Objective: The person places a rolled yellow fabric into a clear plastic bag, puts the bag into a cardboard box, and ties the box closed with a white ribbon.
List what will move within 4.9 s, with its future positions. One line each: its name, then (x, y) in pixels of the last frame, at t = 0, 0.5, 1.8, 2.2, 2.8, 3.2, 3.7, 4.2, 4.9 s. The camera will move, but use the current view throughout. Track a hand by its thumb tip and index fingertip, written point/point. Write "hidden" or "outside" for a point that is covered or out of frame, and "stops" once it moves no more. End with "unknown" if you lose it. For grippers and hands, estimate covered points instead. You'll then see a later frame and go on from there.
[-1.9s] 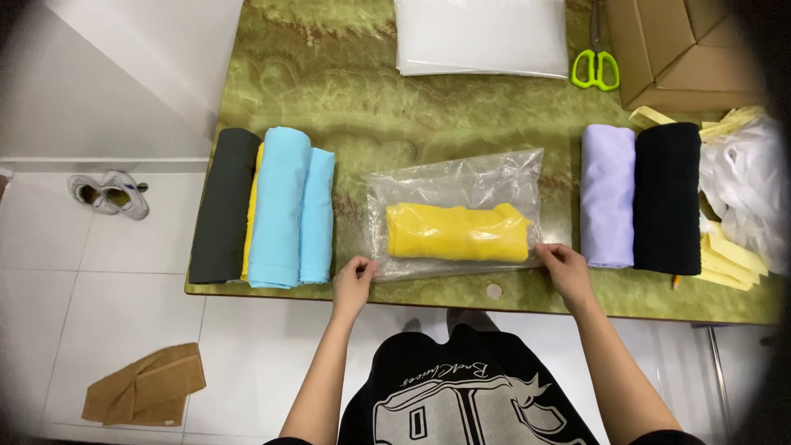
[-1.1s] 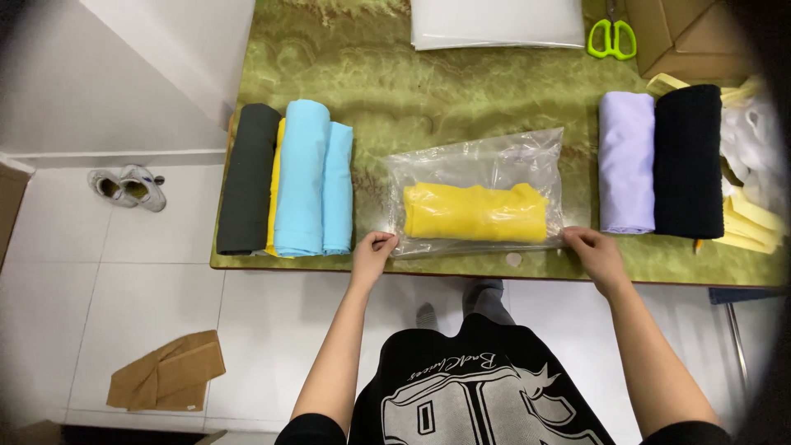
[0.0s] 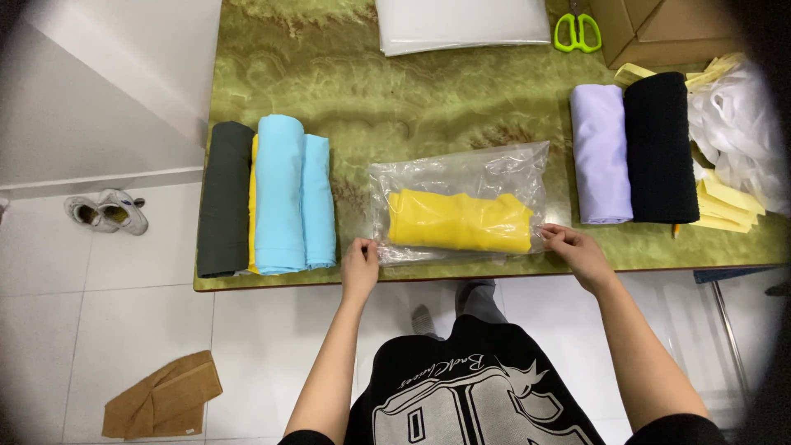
brown cardboard box with hinged lid: hidden hidden hidden hidden hidden hidden hidden outside (526, 28)
left hand: (373, 244)/(373, 248) (405, 226)/(380, 220) unknown
right hand: (539, 242)/(541, 245) (483, 225)/(514, 184) unknown

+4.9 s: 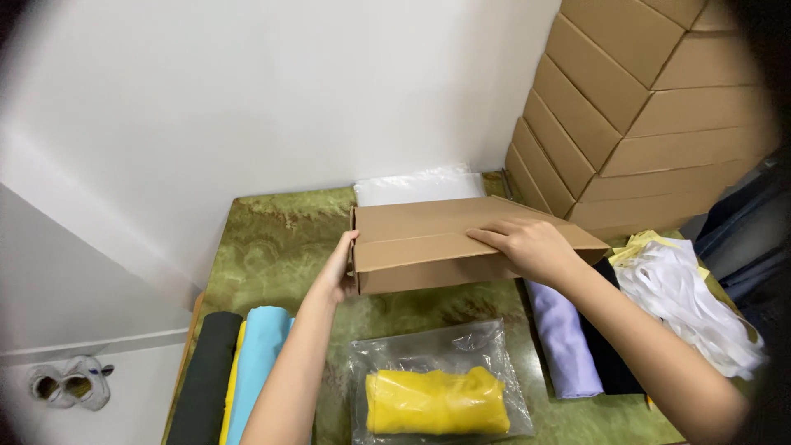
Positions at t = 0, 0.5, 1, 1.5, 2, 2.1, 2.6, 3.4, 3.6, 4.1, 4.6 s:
clear plastic bag with rolled yellow fabric: (436, 389) (436, 389) (436, 389) (436, 389) (436, 389) (436, 389) (435, 391) (447, 381) (445, 341) (407, 265) (397, 245)
brown cardboard box with hinged lid: (463, 244) (457, 256) (448, 240) (421, 230) (422, 240) (418, 236) stops
left hand: (364, 230)/(363, 245) (358, 242)/(367, 260) (357, 256)/(352, 251) (342, 293)/(338, 281) (332, 284)/(338, 286) (322, 301)/(331, 299) (371, 370)/(347, 372) (395, 393)/(363, 351) (389, 360)/(360, 322) (373, 266)/(347, 256) (375, 272)/(356, 268)
right hand: (502, 251)/(474, 234) (479, 235)/(462, 227) (501, 145)/(479, 132) (459, 117)/(422, 76) (455, 221)/(455, 204) (478, 245)/(478, 223) (502, 356)/(510, 366) (515, 401)/(525, 339) (522, 365)/(540, 303) (472, 266)/(495, 235) (475, 196)/(482, 178)

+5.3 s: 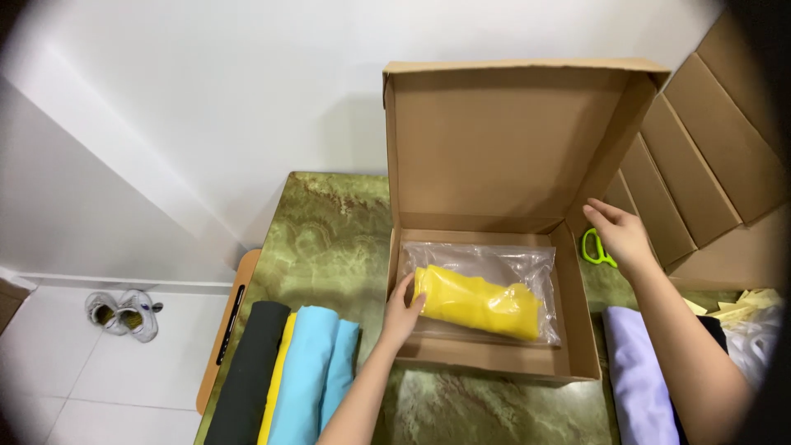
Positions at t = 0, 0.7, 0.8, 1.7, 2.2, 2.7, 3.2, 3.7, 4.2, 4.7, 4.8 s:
clear plastic bag with rolled yellow fabric: (478, 295) (500, 419) (500, 419) hidden hidden hidden hidden hidden hidden hidden hidden
brown cardboard box with hinged lid: (492, 241) (500, 308) (502, 312) (501, 292) (531, 260) (534, 234) (529, 228) (526, 221) (521, 214) (502, 280) (495, 288)
left hand: (423, 294)/(414, 272) (359, 296)/(368, 287) (352, 303)/(362, 285) (385, 321)/(398, 317) (375, 239)/(394, 213) (391, 212)/(400, 192) (388, 210)/(398, 188) (377, 198)/(398, 184) (417, 224)/(378, 182) (377, 282)/(394, 285) (385, 300)/(392, 304)
right hand: (586, 210)/(589, 201) (671, 341)/(678, 309) (659, 374)/(662, 338) (614, 372)/(623, 333) (710, 272)/(670, 239) (711, 228)/(663, 207) (709, 216)/(661, 200) (698, 200)/(664, 205) (617, 239)/(660, 204) (653, 314)/(611, 309) (609, 328)/(593, 324)

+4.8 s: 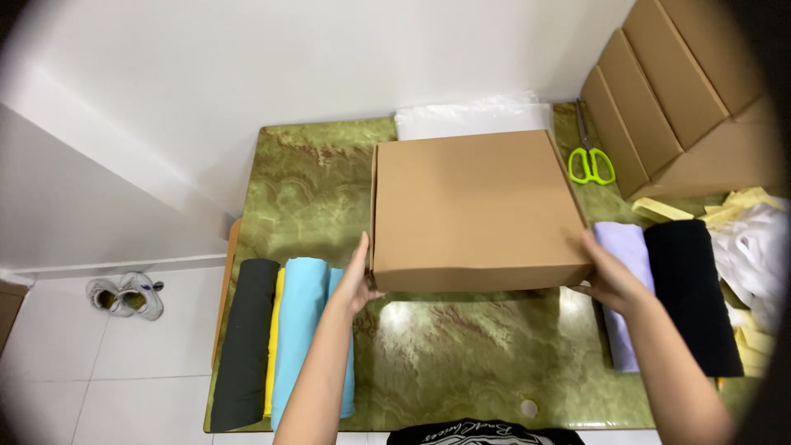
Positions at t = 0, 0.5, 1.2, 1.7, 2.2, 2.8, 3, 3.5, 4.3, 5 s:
brown cardboard box with hinged lid: (475, 213) (479, 256) (478, 267) stops
long white ribbon: hidden hidden hidden hidden hidden outside outside (724, 420) outside outside
left hand: (365, 234)/(375, 240) (399, 289)/(380, 286) (615, 358)/(599, 325) (771, 381)/(755, 358) outside outside outside (674, 414)/(675, 404) outside outside
right hand: (584, 233)/(571, 234) (594, 291)/(592, 284) (703, 330)/(695, 315) outside outside outside outside (763, 423)/(757, 408) outside (555, 361)/(558, 368)

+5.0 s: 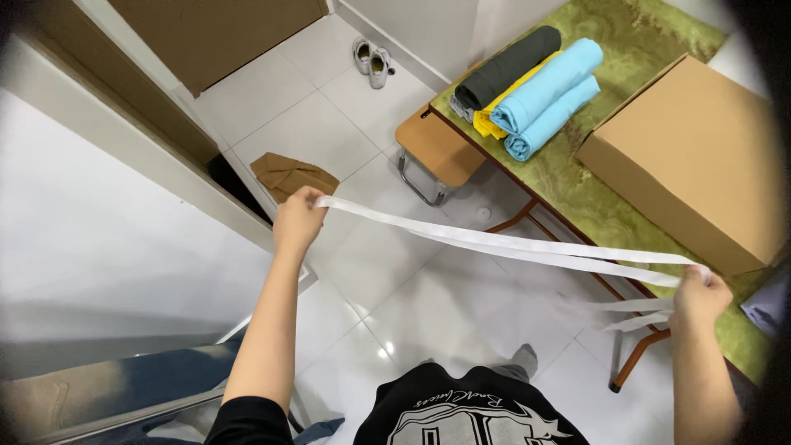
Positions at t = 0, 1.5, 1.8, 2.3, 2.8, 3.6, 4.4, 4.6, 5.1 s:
brown cardboard box with hinged lid: (698, 167) (698, 167) (698, 167) (698, 167) (698, 167) (698, 167) (703, 174) (705, 177) (740, 194)
long white ribbon: (507, 246) (535, 199) (528, 213) (577, 227) (688, 221) (725, 172) (701, 176) (702, 178) (748, 163)
left hand: (321, 202)/(324, 202) (506, 204)/(501, 211) (525, 212)/(514, 222) (507, 208)/(503, 216) (583, 170)/(576, 173) (630, 106)/(619, 109) (608, 117)/(605, 127) (607, 120)/(604, 131) (632, 105)/(618, 115)
right hand: (692, 267)/(689, 273) (572, 182)/(562, 203) (535, 208)/(539, 229) (650, 243)/(663, 260) outside outside outside outside outside

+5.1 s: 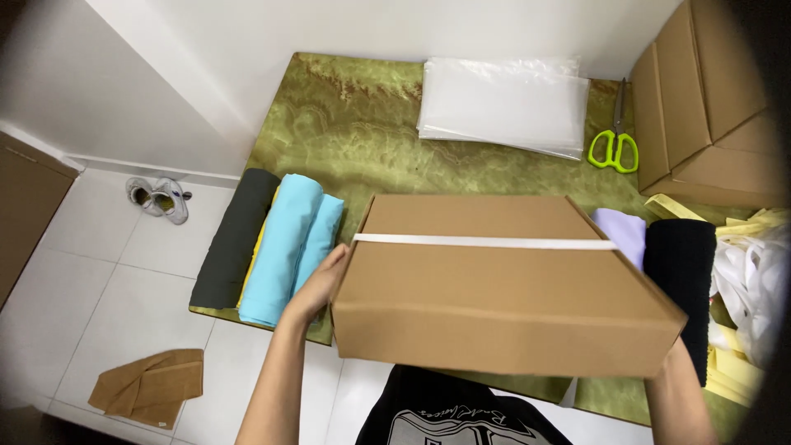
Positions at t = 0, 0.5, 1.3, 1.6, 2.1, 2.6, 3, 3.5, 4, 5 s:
brown cardboard box with hinged lid: (494, 284) (494, 209) (493, 203) (493, 204) stops
long white ribbon: (484, 242) (592, 278) (559, 284) (528, 282) (515, 265) (458, 271) (467, 272) (470, 276) (459, 278) (455, 290)
left hand: (355, 250)/(349, 267) (340, 223)/(336, 234) (350, 256)/(350, 257) (370, 272)/(370, 273) (383, 256)/(384, 250) (456, 270)/(450, 271) (474, 277)/(473, 264) (480, 279)/(476, 280) (472, 280)/(473, 280) (460, 298)/(469, 283)
right hand: (614, 268)/(590, 268) (614, 231)/(613, 239) (577, 252)/(565, 253) (544, 258)/(535, 254) (509, 265)/(502, 257) (464, 269)/(458, 275) (462, 271)/(460, 277) (462, 280)/(458, 285) (462, 282)/(464, 273) (455, 300)/(449, 294)

